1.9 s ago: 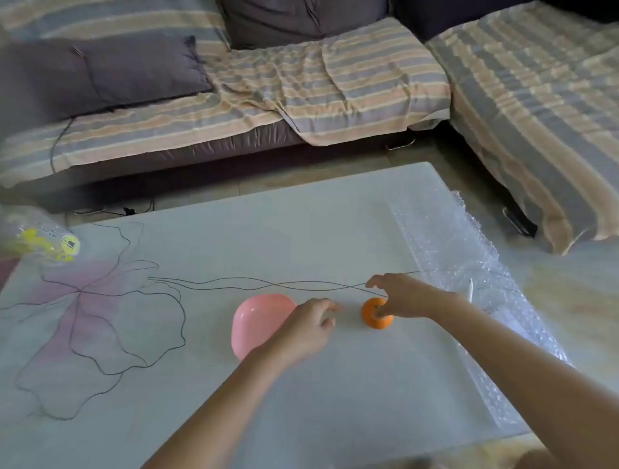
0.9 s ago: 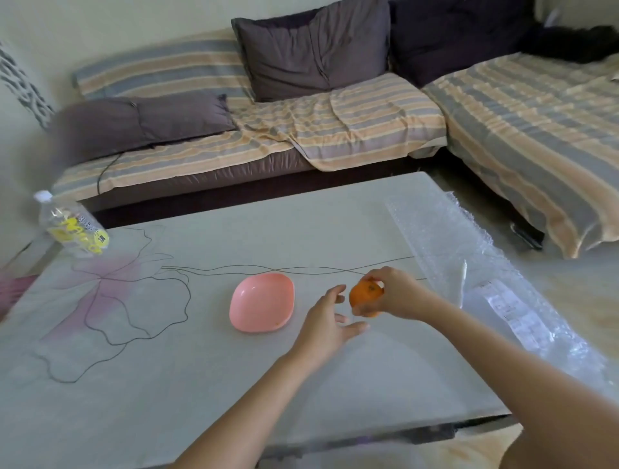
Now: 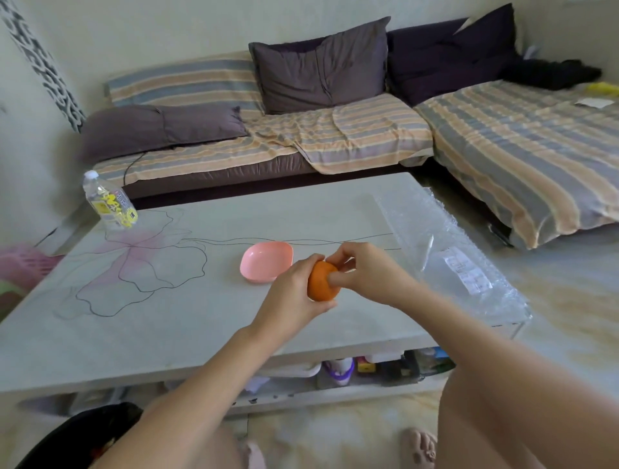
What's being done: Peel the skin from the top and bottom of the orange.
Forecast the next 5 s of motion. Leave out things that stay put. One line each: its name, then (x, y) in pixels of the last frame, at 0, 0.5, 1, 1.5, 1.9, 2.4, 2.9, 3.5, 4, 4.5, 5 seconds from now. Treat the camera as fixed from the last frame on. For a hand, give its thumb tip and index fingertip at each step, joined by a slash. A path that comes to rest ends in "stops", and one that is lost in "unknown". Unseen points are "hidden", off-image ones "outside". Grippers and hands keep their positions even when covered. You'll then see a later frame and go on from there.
orange: (324, 280) (295, 278) (306, 280) (296, 261) (298, 265) (301, 264) (293, 251) (296, 258) (294, 247) (300, 247) (296, 244)
left hand: (339, 301)/(330, 260) (305, 292)/(303, 265) (315, 293)/(313, 267) (312, 276)/(303, 244) (310, 282)/(302, 252) (310, 283)/(305, 253) (313, 265)/(295, 234) (309, 277)/(300, 243) (312, 264)/(293, 231) (314, 265)/(300, 229) (305, 263)/(303, 230)
right hand: (327, 276)/(326, 266) (298, 275)/(299, 266) (312, 277)/(308, 268) (303, 259)/(295, 249) (303, 264)/(298, 252) (306, 263)/(301, 252) (295, 249)/(295, 238) (301, 257)/(297, 246) (304, 244)/(294, 234) (307, 246)/(302, 240) (304, 246)/(293, 229)

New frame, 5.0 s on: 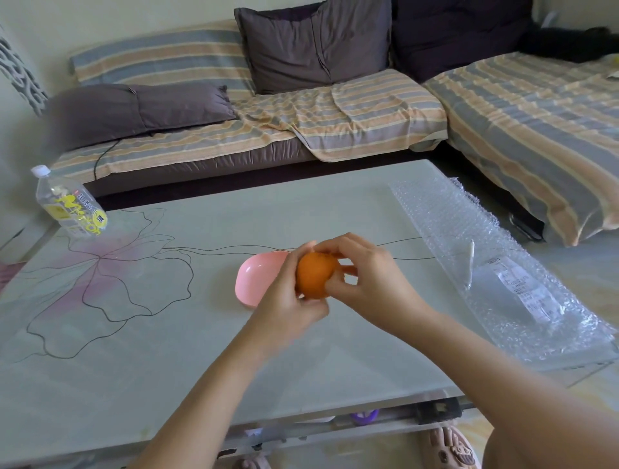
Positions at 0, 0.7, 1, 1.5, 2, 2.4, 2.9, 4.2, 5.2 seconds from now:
orange: (317, 275) (304, 293) (303, 297) (302, 305) (312, 307) (316, 302) (321, 303) (339, 286) (319, 303)
small round piece of orange peel: hidden hidden hidden hidden hidden hidden hidden (363, 270) (438, 334)
left hand: (330, 299)/(324, 249) (302, 264)/(319, 278) (300, 267)/(319, 282) (296, 281)/(314, 287) (304, 283)/(329, 288) (310, 280)/(334, 286) (315, 278)/(339, 285) (333, 261)/(351, 269) (312, 276)/(330, 288)
right hand: (328, 276)/(311, 252) (308, 283)/(306, 283) (313, 289)/(309, 287) (310, 300)/(301, 296) (321, 302)/(307, 302) (326, 294)/(304, 290) (334, 295)/(314, 291) (350, 271)/(336, 262) (428, 334)/(434, 345)

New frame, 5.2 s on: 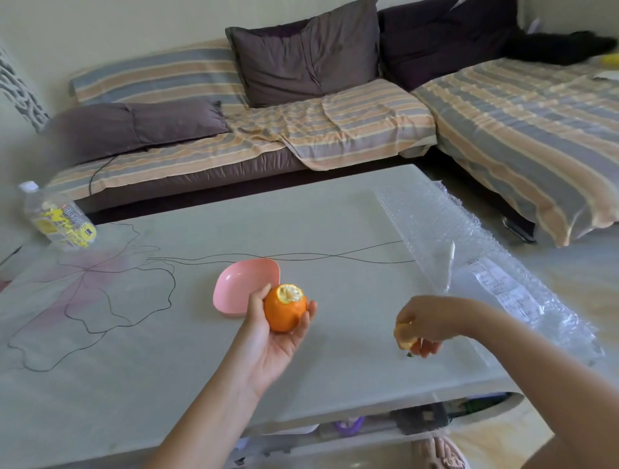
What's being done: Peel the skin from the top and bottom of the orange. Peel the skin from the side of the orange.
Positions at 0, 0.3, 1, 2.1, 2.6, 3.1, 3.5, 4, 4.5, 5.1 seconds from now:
orange: (285, 308) (289, 315) (276, 321) (258, 327) (255, 310) (269, 310) (273, 311) (277, 317) (252, 321) (215, 328)
small round piece of orange peel: (404, 337) (398, 342) (305, 330) stops
small strip of orange peel: hidden hidden hidden hidden hidden hidden hidden (303, 306) (280, 298) (300, 319)
left hand: (277, 280)/(298, 292) (281, 290)/(301, 304) (268, 311)/(281, 308) (292, 346)/(259, 306) (293, 331)/(261, 292) (299, 336)/(276, 291) (301, 337)/(282, 294) (299, 345)/(287, 307) (270, 349)/(274, 315) (223, 350)/(237, 320)
right hand: (401, 338)/(406, 349) (398, 342)/(400, 352) (318, 301)/(316, 304) (271, 336)/(260, 323) (258, 323)/(243, 291) (287, 309)/(284, 301) (294, 307)/(294, 311) (292, 308)/(305, 316) (283, 302)/(269, 311) (304, 311)/(300, 314)

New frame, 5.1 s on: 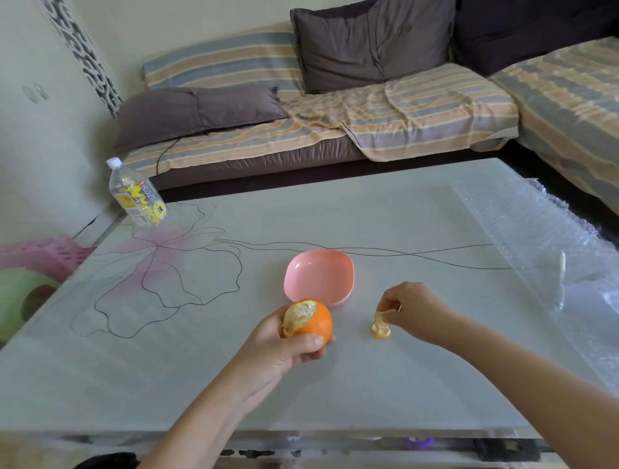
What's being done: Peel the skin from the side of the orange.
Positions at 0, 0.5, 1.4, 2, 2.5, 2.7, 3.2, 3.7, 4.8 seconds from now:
orange: (308, 323) (342, 323) (388, 326) (390, 327) (397, 341) (401, 359) (387, 337) (348, 346) (328, 324)
wide piece of orange peel: hidden hidden hidden hidden hidden hidden (422, 333) (383, 352) (388, 323)
left hand: (325, 349)/(324, 316) (372, 354)/(354, 305) (413, 354)/(395, 306) (402, 357)/(395, 306) (402, 370)/(399, 327) (402, 390)/(408, 343) (394, 369)/(387, 308) (378, 376)/(357, 335) (361, 355)/(330, 305)
right hand: (386, 312)/(381, 315) (357, 333)/(341, 292) (410, 316)/(400, 316) (416, 320)/(418, 328) (434, 345)/(454, 346) (420, 337)/(449, 345) (430, 332)/(450, 346) (383, 350)/(386, 371) (385, 297)/(373, 289)

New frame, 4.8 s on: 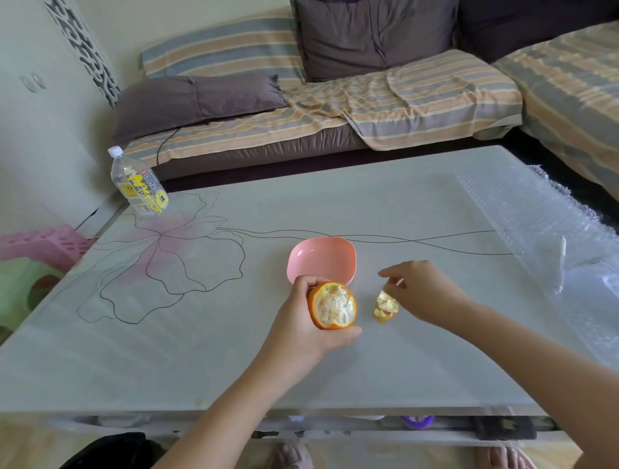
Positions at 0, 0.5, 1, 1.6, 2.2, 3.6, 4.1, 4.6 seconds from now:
orange: (332, 306) (355, 294) (379, 299) (379, 306) (383, 309) (337, 295) (374, 303) (388, 305)
left hand: (364, 335)/(334, 287) (387, 318)/(361, 270) (409, 328)/(387, 276) (406, 333)/(390, 282) (401, 338)/(397, 288) (372, 317)/(346, 280) (399, 340)/(385, 289) (415, 336)/(399, 290)
right hand: (387, 281)/(375, 274) (365, 303)/(355, 281) (405, 301)/(387, 293) (405, 306)/(407, 311) (410, 303)/(381, 301) (368, 295)/(352, 257) (392, 323)/(389, 303) (402, 319)/(382, 289)

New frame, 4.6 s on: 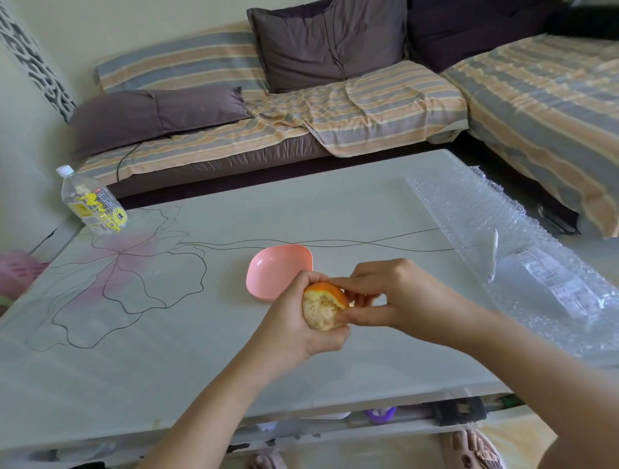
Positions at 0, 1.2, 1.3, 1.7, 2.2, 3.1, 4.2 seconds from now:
orange: (325, 306) (324, 315) (320, 319) (290, 322) (292, 311) (321, 301) (326, 308)
thin piece of orange peel: hidden (348, 291) (345, 292) (360, 283) hidden hidden hidden
left hand: (351, 332)/(337, 291) (342, 347)/(343, 305) (334, 354)/(340, 313) (320, 358)/(311, 302) (321, 341)/(306, 297) (345, 325)/(326, 277) (345, 337)/(334, 290)
right hand: (334, 317)/(319, 291) (356, 302)/(360, 307) (351, 302)/(359, 309) (361, 282)/(350, 286) (308, 311)/(290, 277) (346, 299)/(311, 277) (347, 293)/(325, 290)

